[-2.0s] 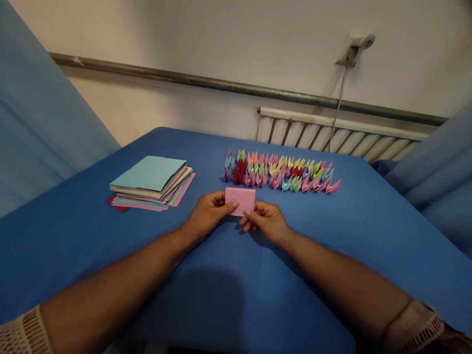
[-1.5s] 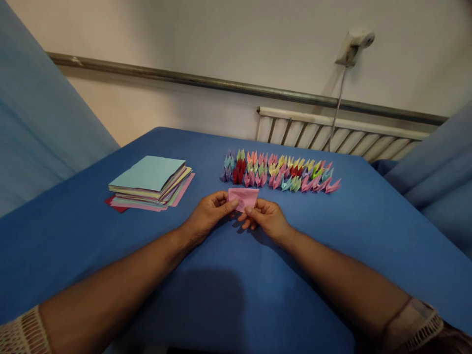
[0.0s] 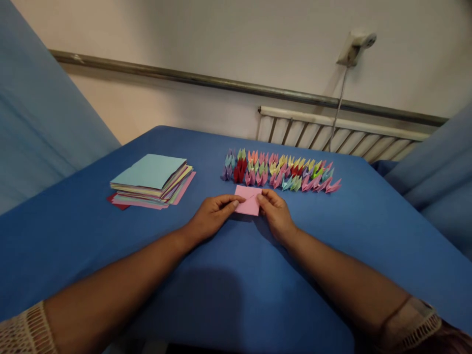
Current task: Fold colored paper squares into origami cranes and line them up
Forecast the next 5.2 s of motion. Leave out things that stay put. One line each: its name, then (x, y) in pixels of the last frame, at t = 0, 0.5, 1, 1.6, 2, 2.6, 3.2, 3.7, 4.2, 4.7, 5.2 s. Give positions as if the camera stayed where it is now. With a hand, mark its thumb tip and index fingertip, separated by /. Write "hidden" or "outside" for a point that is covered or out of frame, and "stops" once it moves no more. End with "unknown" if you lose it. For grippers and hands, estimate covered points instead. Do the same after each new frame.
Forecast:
pink folded origami paper: (248, 201) (241, 195) (241, 196) (245, 198) (246, 199) (243, 207) (243, 211) (242, 210) (241, 212) (242, 208) (242, 206)
left hand: (241, 204)/(246, 202) (237, 200)/(238, 196) (236, 200)/(238, 196) (241, 205)/(242, 202) (244, 220)/(244, 206) (237, 211)/(233, 214) (235, 212)/(234, 216) (234, 211)/(236, 210) (235, 213)/(238, 213) (239, 219)/(241, 219) (238, 219)/(244, 215)
right hand: (256, 196)/(254, 193) (253, 201)/(247, 193) (251, 202)/(247, 194) (247, 209)/(247, 204) (246, 211)/(245, 206) (246, 211)/(247, 216) (245, 219)/(242, 202) (247, 214)/(245, 205) (247, 216)/(241, 213) (249, 213)/(243, 212) (250, 217)/(245, 210)

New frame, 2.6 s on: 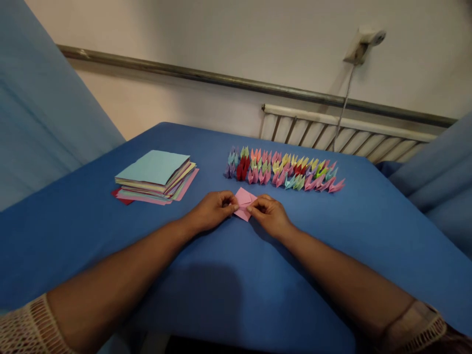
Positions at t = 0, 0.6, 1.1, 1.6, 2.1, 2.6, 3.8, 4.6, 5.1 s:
left hand: (238, 208)/(235, 211) (237, 209)/(236, 213) (236, 209)/(238, 207) (237, 210)/(240, 210) (241, 217)/(243, 217) (240, 216)/(246, 213) (240, 213)/(242, 215) (237, 215)/(247, 214) (234, 218)/(243, 216)
right hand: (248, 208)/(249, 213) (247, 216)/(244, 200) (249, 212)/(247, 202) (248, 213)/(243, 210) (250, 210)/(244, 209) (252, 215)/(246, 208) (249, 213)/(248, 215) (253, 216)/(246, 215) (255, 218)/(246, 215)

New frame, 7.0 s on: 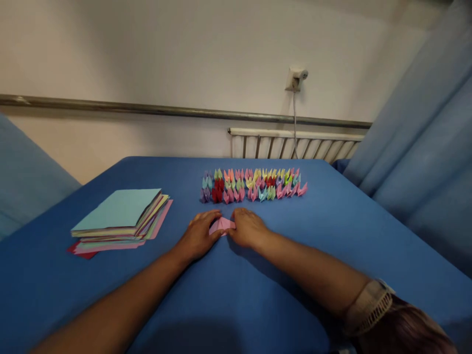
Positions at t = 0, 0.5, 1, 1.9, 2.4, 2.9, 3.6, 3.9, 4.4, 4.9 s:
pink folded origami paper: (223, 225) (218, 226) (220, 227) (217, 216) (221, 221) (223, 217) (221, 220) (224, 217) (220, 221) (222, 217)
left hand: (223, 230)/(223, 215) (223, 231)/(222, 213) (222, 232)/(220, 212) (220, 218)/(215, 210) (220, 218)/(214, 211) (220, 221)/(216, 214) (221, 221)/(216, 213) (222, 222)/(218, 212) (219, 216)/(216, 212) (217, 217)/(214, 210)
right hand: (227, 230)/(232, 219) (225, 228)/(228, 225) (225, 227)/(224, 220) (217, 220)/(222, 218) (218, 221)/(223, 221) (221, 217)/(224, 217) (219, 222)/(219, 220) (222, 219)/(222, 217) (220, 221)/(221, 221) (223, 213)/(227, 219)

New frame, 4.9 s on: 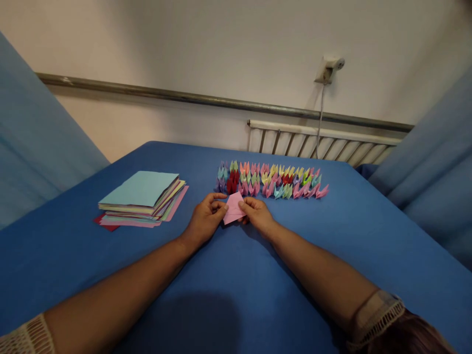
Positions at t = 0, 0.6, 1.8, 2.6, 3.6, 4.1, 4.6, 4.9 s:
left hand: (231, 206)/(227, 199) (235, 209)/(231, 200) (230, 205)/(232, 200) (239, 219)/(236, 201) (235, 208)/(233, 203) (239, 218)/(236, 203) (227, 209)/(227, 205) (227, 206)/(229, 201)
right hand: (236, 203)/(239, 210) (236, 207)/(237, 208) (240, 203)/(240, 207) (239, 200)/(238, 205) (239, 203)/(237, 206) (235, 205)/(236, 206) (235, 210)/(234, 204) (239, 209)/(233, 194)

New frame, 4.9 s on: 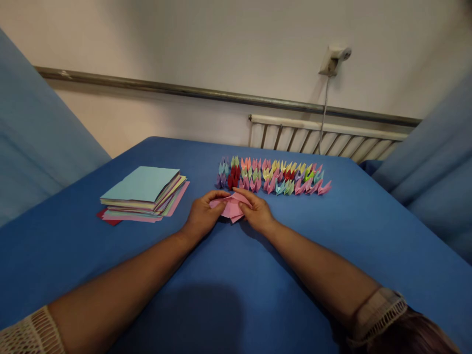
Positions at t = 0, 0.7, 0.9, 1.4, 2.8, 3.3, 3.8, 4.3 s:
right hand: (239, 205)/(233, 190) (242, 203)/(237, 202) (240, 204)/(237, 203) (232, 208)/(238, 196) (233, 206)/(236, 203) (233, 211)/(237, 210) (231, 207)/(233, 205) (227, 209)/(231, 208)

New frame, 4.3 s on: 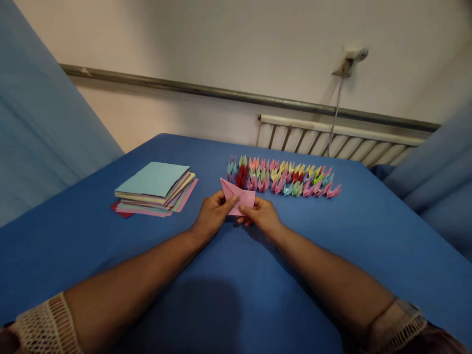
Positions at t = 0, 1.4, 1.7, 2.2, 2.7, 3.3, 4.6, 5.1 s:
pink folded origami paper: (239, 199) (234, 214) (235, 216) (234, 216) (236, 213) (238, 209) (233, 194) (241, 196)
left hand: (240, 196)/(239, 197) (243, 211)/(237, 207) (244, 212)/(237, 208) (243, 213)/(237, 208) (238, 210)/(238, 196) (242, 206)/(238, 191) (235, 194)/(237, 190) (238, 196)/(237, 186)
right hand: (236, 207)/(239, 205) (260, 185)/(255, 197) (254, 192)/(254, 203) (251, 195)/(254, 204) (250, 206)/(253, 209) (242, 201)/(247, 203) (242, 201)/(247, 198) (243, 200)/(244, 200)

